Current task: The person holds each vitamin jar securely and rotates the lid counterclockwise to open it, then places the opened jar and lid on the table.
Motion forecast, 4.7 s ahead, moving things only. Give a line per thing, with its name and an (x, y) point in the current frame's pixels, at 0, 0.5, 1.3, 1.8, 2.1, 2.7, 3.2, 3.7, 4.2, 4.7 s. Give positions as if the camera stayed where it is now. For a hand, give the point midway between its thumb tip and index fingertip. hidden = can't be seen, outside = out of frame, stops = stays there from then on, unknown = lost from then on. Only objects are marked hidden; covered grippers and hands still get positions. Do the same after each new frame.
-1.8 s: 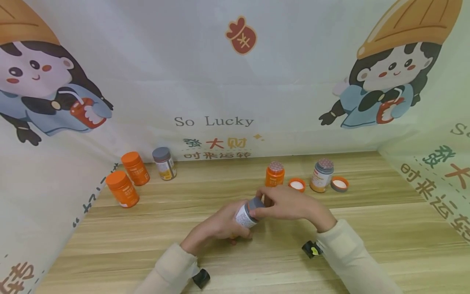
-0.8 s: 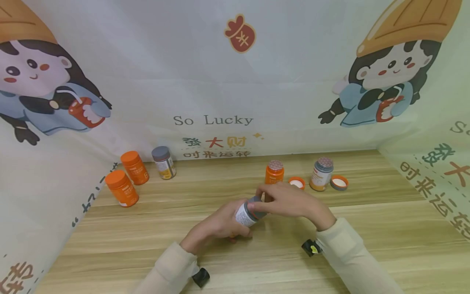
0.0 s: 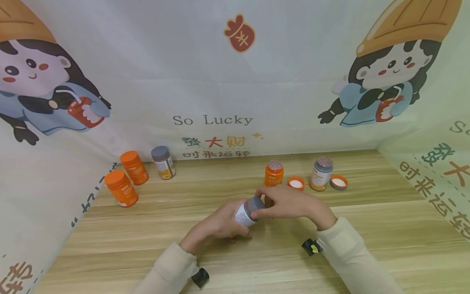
white-labeled gray vitamin jar: (245, 216) (244, 216) (244, 216) (244, 217) (244, 216) (244, 217) (244, 216) (244, 216) (243, 216) (233, 198)
gray lid with orange rim: (255, 205) (255, 204) (255, 205) (255, 204) (255, 205) (257, 207) (257, 204) (257, 204) (259, 203) (264, 193)
left hand: (246, 220) (246, 219) (245, 219) (246, 219) (246, 219) (247, 218) (245, 220) (245, 220) (245, 218) (240, 192)
right hand: (248, 204) (248, 203) (247, 203) (247, 201) (247, 202) (245, 199) (246, 203) (247, 205) (249, 202) (253, 192)

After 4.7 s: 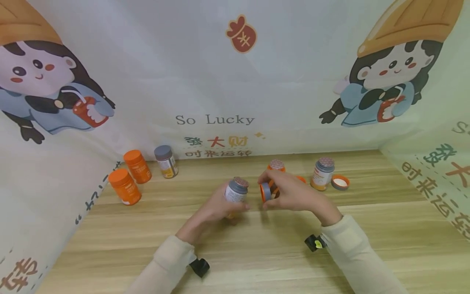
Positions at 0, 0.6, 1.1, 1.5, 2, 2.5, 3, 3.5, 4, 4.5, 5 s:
white-labeled gray vitamin jar: (234, 197) (225, 177) (225, 178) (224, 179) stops
gray lid with orange rim: (265, 192) (264, 183) (259, 174) (249, 169) (243, 178) (244, 183) (244, 185) stops
left hand: (241, 191) (224, 171) (225, 172) (223, 174) (222, 176) (222, 176) (209, 177) (171, 165) (165, 161) (168, 157) (169, 162)
right hand: (254, 191) (252, 181) (246, 171) (237, 169) (235, 175) (236, 180) (235, 179) (237, 176) (238, 190) (257, 205) (258, 202)

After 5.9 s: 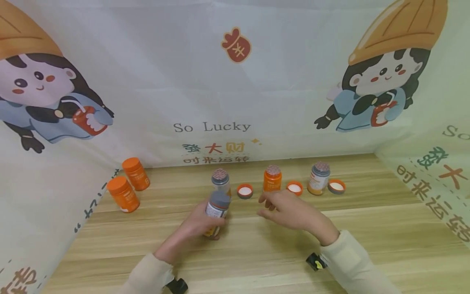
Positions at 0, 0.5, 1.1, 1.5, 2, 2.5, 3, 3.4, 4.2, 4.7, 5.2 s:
white-labeled vitamin jar with gray lid: (215, 215) (245, 214) (250, 216) stops
left hand: (221, 208) (248, 213) (252, 218) stops

